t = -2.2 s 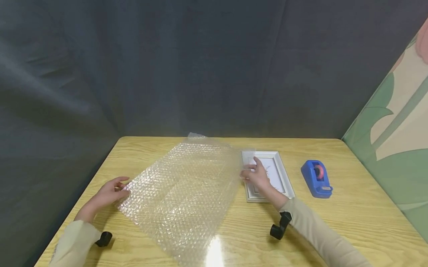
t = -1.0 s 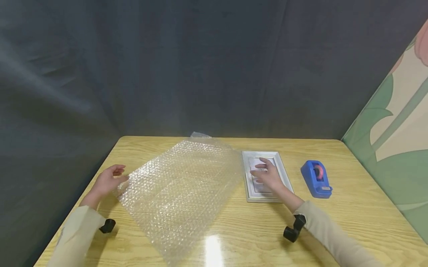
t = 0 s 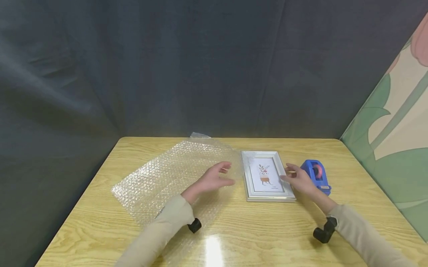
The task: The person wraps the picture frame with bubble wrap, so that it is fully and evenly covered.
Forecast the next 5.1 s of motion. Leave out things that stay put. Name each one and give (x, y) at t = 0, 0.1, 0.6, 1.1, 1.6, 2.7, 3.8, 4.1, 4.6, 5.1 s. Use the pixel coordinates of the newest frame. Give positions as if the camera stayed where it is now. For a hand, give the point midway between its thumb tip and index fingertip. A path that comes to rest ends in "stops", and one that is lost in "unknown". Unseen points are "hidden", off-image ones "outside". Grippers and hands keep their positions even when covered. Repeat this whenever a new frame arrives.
white picture frame: (266, 176) (266, 176) (267, 176) (270, 183) (275, 190) (276, 191) (275, 181) (264, 176) (238, 171) (215, 171)
left hand: (237, 172) (243, 174) (255, 184) (258, 188) (262, 193) (261, 192) (257, 180) (246, 176) (220, 173) (198, 173)
right hand: (289, 170) (288, 172) (290, 174) (294, 182) (298, 188) (299, 190) (300, 178) (288, 173) (262, 166) (240, 168)

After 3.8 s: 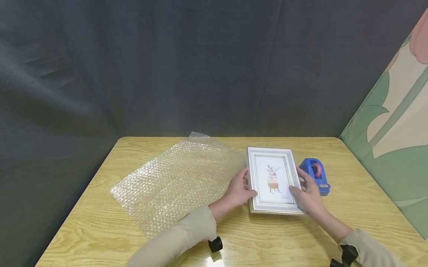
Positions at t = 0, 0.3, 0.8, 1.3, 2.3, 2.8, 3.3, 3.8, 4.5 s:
white picture frame: (274, 180) (263, 175) (237, 170) (214, 171) (189, 172) stops
left hand: (256, 180) (245, 176) (219, 173) (197, 173) (173, 174) (174, 173) (174, 175) (172, 190) (175, 190)
right hand: (299, 177) (287, 172) (261, 166) (239, 167) (213, 174) (212, 174) (212, 177) (215, 188) (211, 189)

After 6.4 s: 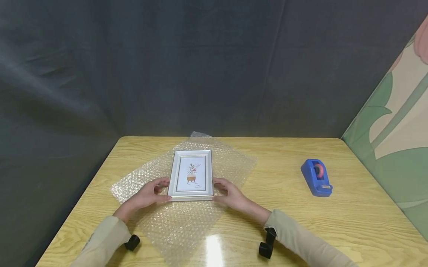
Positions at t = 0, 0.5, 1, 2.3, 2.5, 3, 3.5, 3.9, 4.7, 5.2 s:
clear bubble wrap sheet: (186, 190) (186, 190) (186, 190) (200, 197) (201, 195) (201, 191) stops
white picture frame: (191, 175) (191, 175) (192, 174) (206, 187) stops
left hand: (175, 188) (175, 186) (176, 185) (191, 199) (191, 198) (188, 189) (184, 170) (187, 175) (193, 183) (194, 184)
right hand: (216, 189) (207, 212) (204, 228) (218, 237) (219, 232) (218, 210) (218, 188) (218, 185) (219, 186) (215, 197)

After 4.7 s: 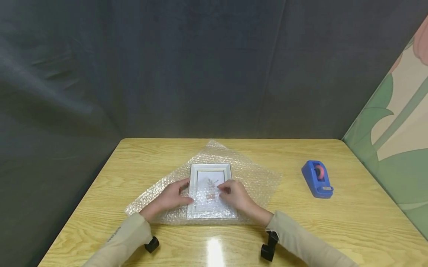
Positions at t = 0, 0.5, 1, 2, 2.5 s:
white picture frame: (211, 191) (211, 191) (214, 195) (216, 198) (216, 198)
left hand: (198, 189) (198, 189) (200, 195) (202, 198) (202, 198)
right hand: (224, 192) (220, 204) (223, 209) (236, 154) (235, 152)

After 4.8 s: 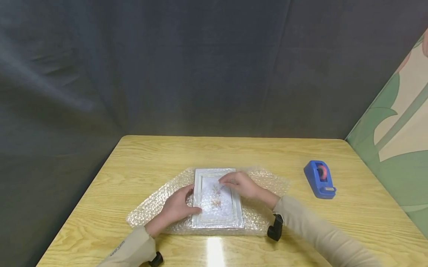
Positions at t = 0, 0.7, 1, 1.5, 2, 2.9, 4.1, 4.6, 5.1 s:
clear bubble wrap sheet: (211, 202) (211, 203) (211, 203) (213, 201) (215, 188) (215, 188) (221, 188) (225, 187) (225, 187)
white picture frame: (217, 197) (217, 198) (217, 198) (217, 196) (219, 183) (220, 183) hidden (221, 183) (221, 183)
right hand: (225, 184) (225, 194) (228, 198) (230, 196) (232, 184) (231, 184) unknown

